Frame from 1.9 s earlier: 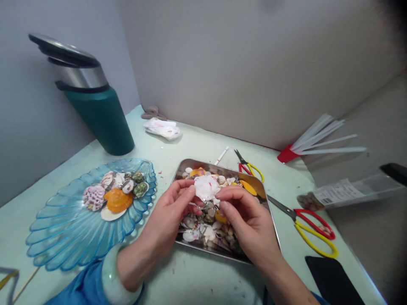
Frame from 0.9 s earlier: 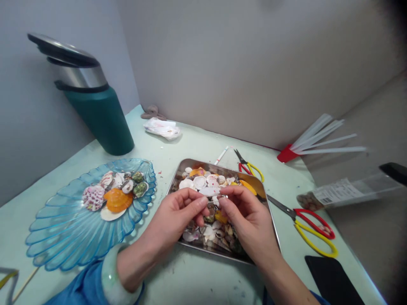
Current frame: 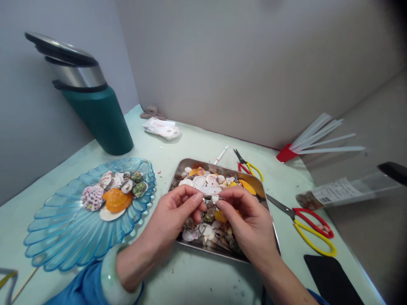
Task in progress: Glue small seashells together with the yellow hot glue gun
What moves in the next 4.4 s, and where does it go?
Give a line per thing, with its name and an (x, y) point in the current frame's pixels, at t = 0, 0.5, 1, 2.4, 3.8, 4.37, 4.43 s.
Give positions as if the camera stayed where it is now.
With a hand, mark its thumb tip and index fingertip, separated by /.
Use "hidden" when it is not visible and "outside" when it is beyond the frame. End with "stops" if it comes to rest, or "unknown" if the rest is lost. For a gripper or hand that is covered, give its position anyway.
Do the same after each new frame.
white and pink scallop shells: (211, 192) (207, 197) (208, 196) (196, 200) (199, 209) (202, 204) (203, 205)
left hand: (207, 193)/(203, 202) (199, 186)/(203, 189) (203, 192)/(203, 188) (209, 202)/(202, 188) (203, 192)/(203, 205) (210, 199)/(208, 198) (210, 199)/(208, 199)
right hand: (220, 201)/(220, 197) (221, 204)/(220, 204) (220, 200)/(221, 209) (207, 212)/(211, 220) (214, 207)/(220, 218) (217, 204)/(219, 213) (217, 204)/(219, 213)

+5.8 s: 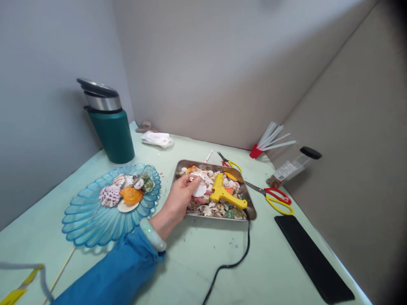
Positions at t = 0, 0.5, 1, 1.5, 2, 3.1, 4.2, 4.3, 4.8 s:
white and pink scallop shells: (199, 186) (201, 186) (206, 193) (208, 188) (210, 189) (209, 190) stops
left hand: (207, 177)/(203, 181) (204, 176)/(202, 182) (214, 185)/(209, 186) (215, 179)/(212, 180) (219, 183)/(212, 183) (216, 185)/(213, 185) (214, 183)/(214, 184) (219, 187)/(216, 184) (213, 184)/(212, 184)

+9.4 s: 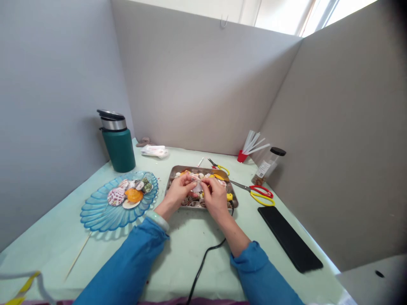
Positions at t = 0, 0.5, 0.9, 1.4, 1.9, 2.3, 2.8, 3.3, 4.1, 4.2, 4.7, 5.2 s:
white and pink scallop shells: (197, 186) (197, 185) (197, 186) (195, 186) (195, 186) (197, 183) (198, 182) (198, 182) (192, 178) stops
yellow hot glue gun: (229, 197) (229, 197) (229, 197) (229, 197) (229, 197) (229, 197) (229, 197) (229, 197) (211, 188) (211, 189) (219, 177) (208, 186)
left hand: (202, 184)/(197, 181) (201, 182)/(199, 179) (201, 181)/(201, 179) (198, 177)/(198, 182) (197, 175)/(199, 180) (198, 176)/(198, 179) (195, 181)/(196, 178) (197, 179)/(197, 177) (191, 174)/(191, 172) stops
right hand: (204, 184)/(200, 184) (205, 183)/(200, 181) (205, 183)/(201, 182) (203, 184)/(199, 184) (202, 183)/(200, 184) (205, 183)/(201, 184) (205, 183)/(200, 181) (206, 182)/(202, 183) (215, 195)/(218, 190) (215, 198)/(215, 190) (213, 186)/(214, 181) (206, 195)/(205, 193)

